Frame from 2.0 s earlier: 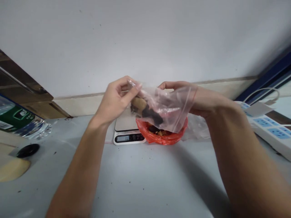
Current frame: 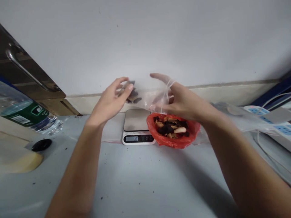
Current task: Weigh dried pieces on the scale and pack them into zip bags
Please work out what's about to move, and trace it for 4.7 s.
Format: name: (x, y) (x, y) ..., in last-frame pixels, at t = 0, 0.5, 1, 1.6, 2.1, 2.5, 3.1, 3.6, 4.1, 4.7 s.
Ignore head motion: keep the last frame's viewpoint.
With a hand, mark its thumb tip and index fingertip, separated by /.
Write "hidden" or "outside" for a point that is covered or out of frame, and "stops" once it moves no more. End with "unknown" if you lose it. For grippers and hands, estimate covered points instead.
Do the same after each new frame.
clear zip bag: (148, 96) (168, 103) (167, 96) (155, 99) (132, 108) (92, 115) (103, 130) (107, 132) (108, 130) (110, 127)
left hand: (136, 87)/(133, 82) (161, 93)/(155, 86) (159, 79)/(156, 83) (139, 80)/(135, 75) (127, 93)/(120, 88) (89, 108)/(89, 115) (102, 127)/(111, 121) (122, 127)/(119, 114) (158, 109)/(166, 107) (170, 102)/(171, 93)
right hand: (148, 112)/(146, 83) (185, 115)/(191, 114) (181, 108)/(181, 109) (166, 107)/(173, 102) (149, 115)/(157, 113) (109, 119)/(106, 122) (107, 142)/(108, 143) (121, 143)/(118, 150) (203, 103)/(207, 101) (233, 90)/(231, 93)

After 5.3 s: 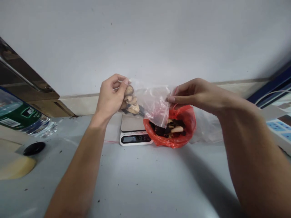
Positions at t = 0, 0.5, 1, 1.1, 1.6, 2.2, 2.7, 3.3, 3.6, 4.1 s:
clear zip bag: (146, 103) (141, 118) (147, 116) (149, 121) (169, 102) (184, 106) (193, 90) (174, 101) (150, 99) (67, 131)
left hand: (127, 81)/(128, 82) (150, 114)/(150, 121) (141, 104)/(142, 109) (152, 103)/(151, 108) (145, 89)/(138, 77) (181, 91)/(176, 88) (165, 103)/(164, 99) (156, 84)/(153, 85) (135, 89)/(129, 90) (86, 121)/(81, 123)
right hand: (163, 103)/(170, 108) (145, 114)/(155, 115) (161, 106)/(153, 104) (158, 115)/(149, 115) (179, 110)/(168, 106) (185, 111)/(189, 113) (182, 109)/(182, 108) (174, 107)/(177, 103) (167, 99)/(175, 98) (100, 124)/(97, 131)

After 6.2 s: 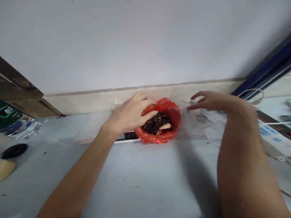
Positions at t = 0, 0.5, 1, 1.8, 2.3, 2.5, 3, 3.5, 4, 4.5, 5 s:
clear zip bag: hidden hidden (204, 96) (132, 103) (124, 113) (124, 115) (129, 106) (137, 92) (148, 102) (153, 89) (147, 78)
left hand: (156, 111)/(159, 109) (155, 123)/(158, 118) (153, 112)/(154, 109) (115, 91)/(109, 74) (134, 112)/(131, 118) (127, 115)/(127, 122) (126, 100)/(128, 104) unknown

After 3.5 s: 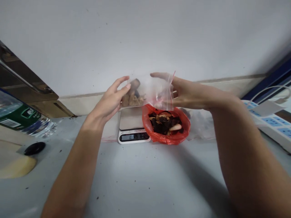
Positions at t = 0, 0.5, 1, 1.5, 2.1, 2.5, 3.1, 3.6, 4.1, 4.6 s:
clear zip bag: (148, 92) (161, 102) (166, 88) (160, 76) (108, 97) (91, 128) (96, 130) stops
right hand: (156, 105)/(146, 80) (176, 112)/(180, 109) (174, 102)/(177, 102) (173, 87)/(179, 89) (132, 96)/(136, 99) (99, 139)/(101, 142) (123, 131)/(122, 139) (164, 117)/(163, 119) (174, 109)/(169, 108) (203, 106)/(199, 104)

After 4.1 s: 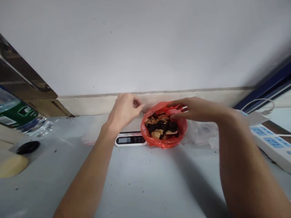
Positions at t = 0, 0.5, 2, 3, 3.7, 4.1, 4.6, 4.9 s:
clear zip bag: hidden hidden (145, 108) (154, 94) (165, 102) (165, 86) (142, 97) (120, 96)
left hand: (142, 107)/(143, 111) (163, 126)/(166, 125) (149, 115)/(148, 122) (142, 87)/(140, 83) (155, 92)/(153, 83) (148, 85)/(146, 73) (138, 88)/(136, 92) (113, 97)/(111, 100)
right hand: (171, 115)/(167, 113) (198, 113)/(195, 111) (143, 109)/(154, 112) (151, 109)/(152, 86) (175, 107)/(172, 102) (175, 97)/(178, 98) (159, 109)/(165, 109) (144, 94)/(148, 94)

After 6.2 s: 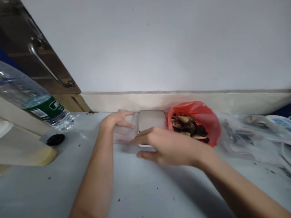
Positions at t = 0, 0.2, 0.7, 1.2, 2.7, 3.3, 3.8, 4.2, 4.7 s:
clear zip bag: (125, 129) (135, 128) stops
clear zip bag: hidden hidden (247, 131) (262, 124) (178, 113) (179, 113) (181, 115) (178, 117) (185, 111)
left hand: (134, 128)/(134, 115) (146, 115)/(144, 104) (199, 123)/(203, 127) (219, 101)/(211, 87) (182, 114)/(187, 120) (179, 113)/(184, 118) (183, 115)/(190, 121) (179, 117)/(187, 122) (184, 112)/(186, 117)
right hand: (137, 155)/(130, 152) (187, 111)/(180, 111) (230, 117)/(222, 110) (232, 103)/(239, 93) (188, 112)/(187, 115) (189, 110)/(196, 115) (190, 115)/(191, 119) (190, 115)/(192, 121) (194, 108)/(197, 114)

